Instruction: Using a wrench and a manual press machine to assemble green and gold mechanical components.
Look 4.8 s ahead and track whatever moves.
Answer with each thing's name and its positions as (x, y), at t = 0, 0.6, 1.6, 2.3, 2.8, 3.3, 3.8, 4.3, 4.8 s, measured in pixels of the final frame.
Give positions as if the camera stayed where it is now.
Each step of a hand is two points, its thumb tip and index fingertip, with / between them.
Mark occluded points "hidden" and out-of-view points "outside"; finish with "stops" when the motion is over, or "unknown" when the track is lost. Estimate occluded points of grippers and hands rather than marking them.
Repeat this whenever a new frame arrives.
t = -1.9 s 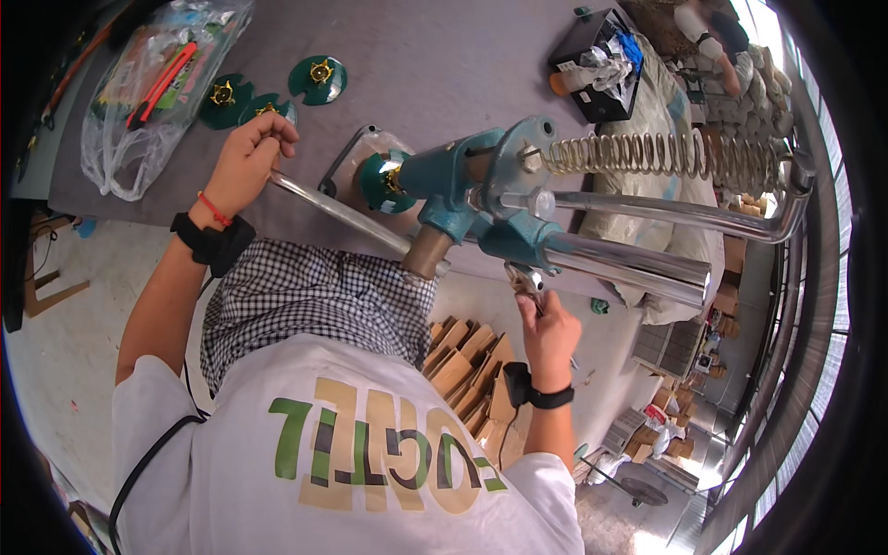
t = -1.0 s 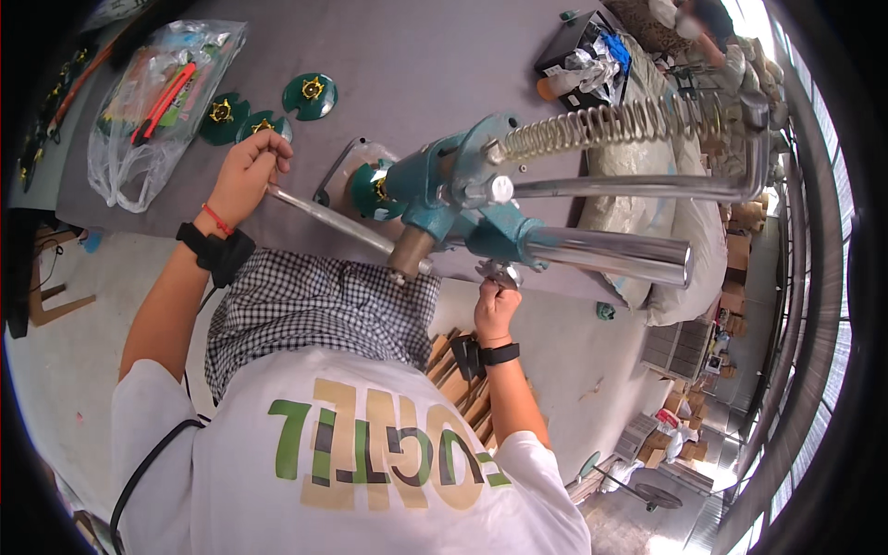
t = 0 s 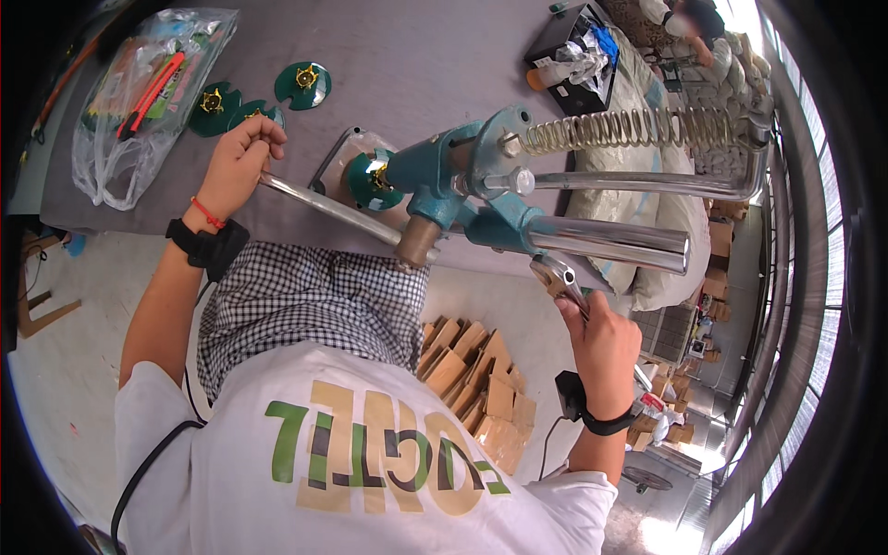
silver adjustable wrench: (583, 308) (568, 297) (576, 301) (563, 289) (568, 295) (566, 296) (551, 291) (523, 280) (525, 269)
right hand: (561, 303)/(591, 323) (542, 296)/(573, 311) (565, 314)/(576, 317) (550, 296)/(563, 299) (547, 298)/(569, 309) (543, 299)/(566, 314) (528, 295)/(536, 292) (504, 271)/(500, 271) (514, 279)/(504, 283)

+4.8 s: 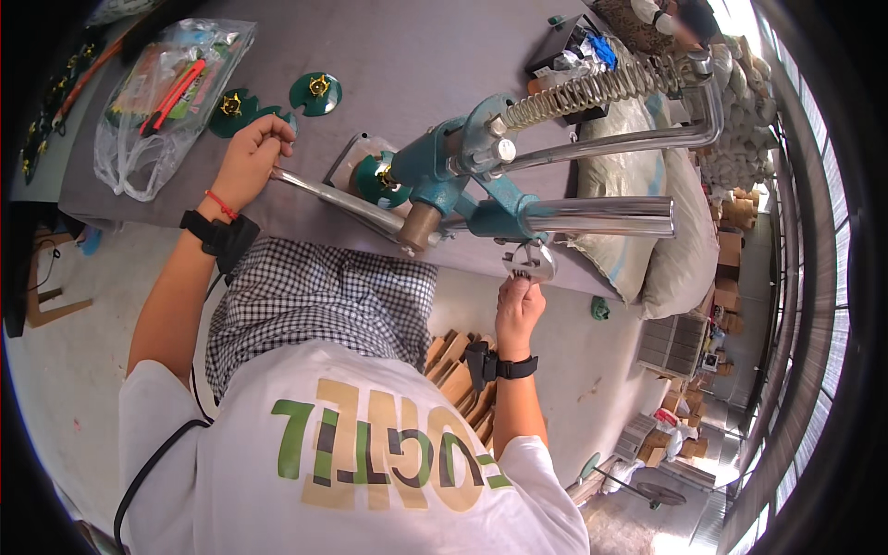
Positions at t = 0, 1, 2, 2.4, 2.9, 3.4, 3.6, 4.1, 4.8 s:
silver adjustable wrench: (529, 269) (539, 283) (522, 282) (510, 259) (511, 254) (516, 256) (517, 261) (525, 271) (513, 266)
teal manual press machine: (469, 178) (476, 186) (462, 205) (459, 173) (453, 198) (442, 242) (392, 187) (484, 191) (467, 181)
left hand: (274, 142)/(291, 138) (273, 146)/(291, 141) (268, 168)/(283, 165) (275, 148)/(287, 147) (402, 11)/outside (645, 242)/(634, 214) (389, 48)/(411, 28) (276, 178)/(284, 157) (225, 96)/(245, 89)
right hand: (517, 279)/(508, 284) (517, 280)/(542, 294) (498, 278)/(517, 285) (497, 263)/(509, 275) (503, 264)/(507, 271) (512, 263)/(510, 259) (513, 266)/(510, 261) (519, 277)/(513, 273) (503, 269)/(508, 277)

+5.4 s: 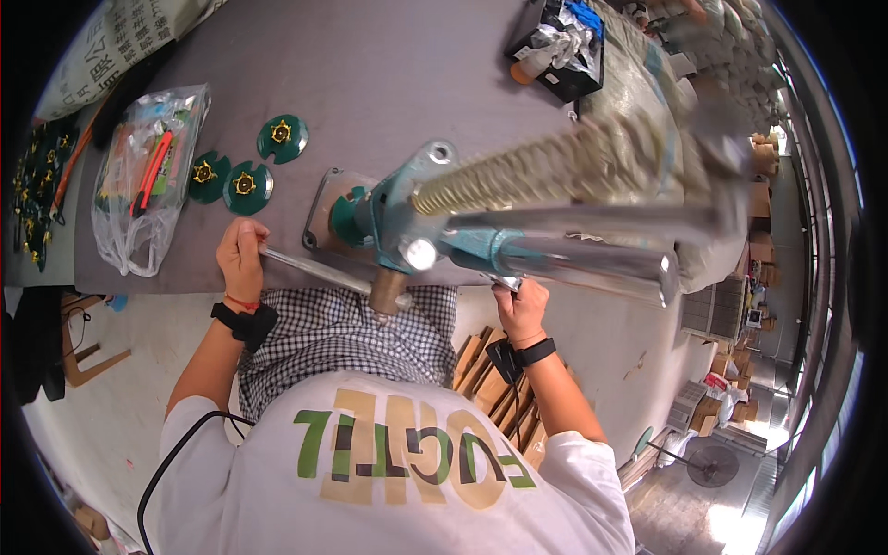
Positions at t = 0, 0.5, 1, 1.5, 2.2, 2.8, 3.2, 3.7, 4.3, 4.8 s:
silver adjustable wrench: (511, 286) (499, 261) (526, 306) (589, 300) (551, 280) (515, 266) (521, 268) (569, 304) (580, 293) (555, 289)
teal manual press machine: (430, 225) (425, 190) (440, 200) (443, 201) (450, 217) (424, 206) (418, 195) (423, 206) (433, 212) (443, 223)
left hand: (245, 223)/(262, 236) (243, 202)/(261, 216) (245, 200)/(262, 214) (242, 201)/(260, 213) (249, 212)/(266, 227) (220, 192)/(234, 202) (188, 174)/(206, 174) (163, 153)/(176, 147) (172, 169)/(189, 166) (248, 210)/(265, 224)
right hand: (489, 283)/(504, 275) (486, 268)/(494, 267) (523, 310)/(519, 306) (564, 297)/(600, 316) (546, 284)/(540, 288) (518, 278)/(506, 275) (517, 281)/(513, 286) (557, 305)/(578, 327) (559, 295)/(594, 309) (547, 295)/(563, 305)

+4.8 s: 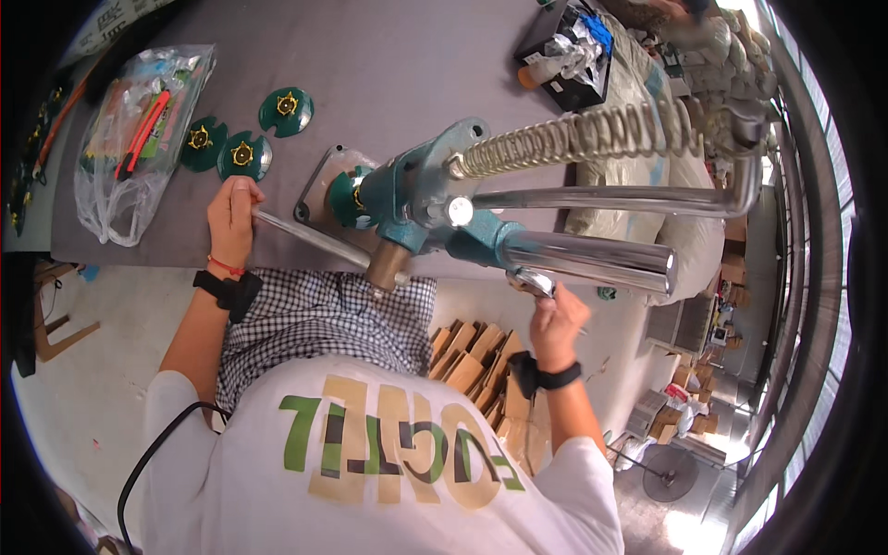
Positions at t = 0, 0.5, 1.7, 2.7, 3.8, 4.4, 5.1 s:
silver adjustable wrench: (541, 289) (514, 251) (538, 292) (526, 253) hidden (533, 224) (533, 224)
teal manual press machine: (437, 215) (416, 170) (440, 197) (431, 210) (467, 144) stops
green disc with gold fitting: (354, 197) (354, 197) (354, 197) (354, 197) (354, 197) (394, 192) (394, 190)
left hand: (241, 182)/(257, 198) (237, 170)/(253, 185) (229, 175)/(247, 186) (226, 178)/(242, 191) (534, 245)/(514, 185) (390, 219)/(388, 175) (406, 205)/(396, 174)
right hand: (534, 293)/(547, 305) (526, 270)/(523, 279) (513, 287)/(544, 303) (531, 259)/(530, 262) (590, 54)/(563, 77) (667, 185)/(611, 129) (441, 349)/(437, 339)

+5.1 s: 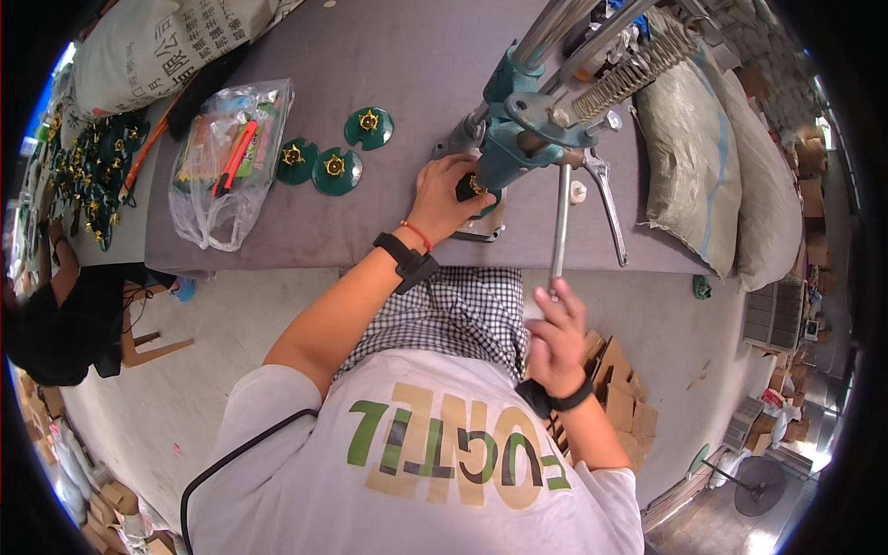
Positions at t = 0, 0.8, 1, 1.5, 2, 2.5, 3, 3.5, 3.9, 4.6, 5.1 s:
teal manual press machine: (527, 125) (528, 124) (524, 126) (534, 107) stops
green disc with gold fitting: (476, 189) (479, 190) (425, 194) (404, 181) (320, 118) stops
orange and blue tape dispenser: outside outside outside outside outside outside outside outside outside (425, 114) (425, 114)
left hand: (489, 201)/(476, 174) (490, 198)/(482, 169) (446, 206)/(439, 184) (437, 196)/(411, 166) (326, 104)/(322, 107) (465, 279)/(480, 269) (478, 260)/(489, 270) (475, 239)/(488, 244) (460, 234)/(473, 216) (450, 225)/(456, 220) (397, 245)/(396, 235)
right hand: (532, 329)/(529, 319) (705, 139)/(727, 102) (653, 117)/(669, 87) (514, 215)/(543, 185) (509, 149)/(526, 139) (360, 30)/(369, 31) outside outside (412, 18)/(438, 14) (457, 237)/(471, 197) (568, 209)/(597, 193)

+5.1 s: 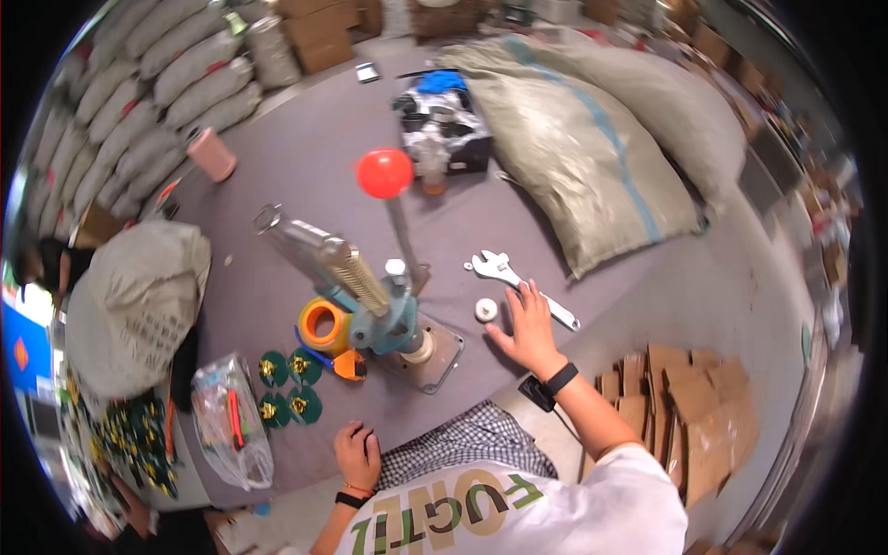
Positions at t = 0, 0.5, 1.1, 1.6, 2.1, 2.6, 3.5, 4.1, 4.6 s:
left hand: (377, 438)/(372, 431) (388, 429)/(381, 427) (397, 427)/(389, 425) (281, 431)/(271, 422) (217, 406)/(204, 393) (263, 436)/(256, 416) (356, 452)/(348, 440) (368, 447)/(359, 438) (367, 451)/(361, 442)
right hand: (495, 327)/(511, 293) (509, 286)/(510, 255) (514, 333)/(516, 316) (522, 340)/(525, 322) (520, 344)/(521, 326) (511, 358)/(510, 342) (775, 186)/(787, 179) unknown

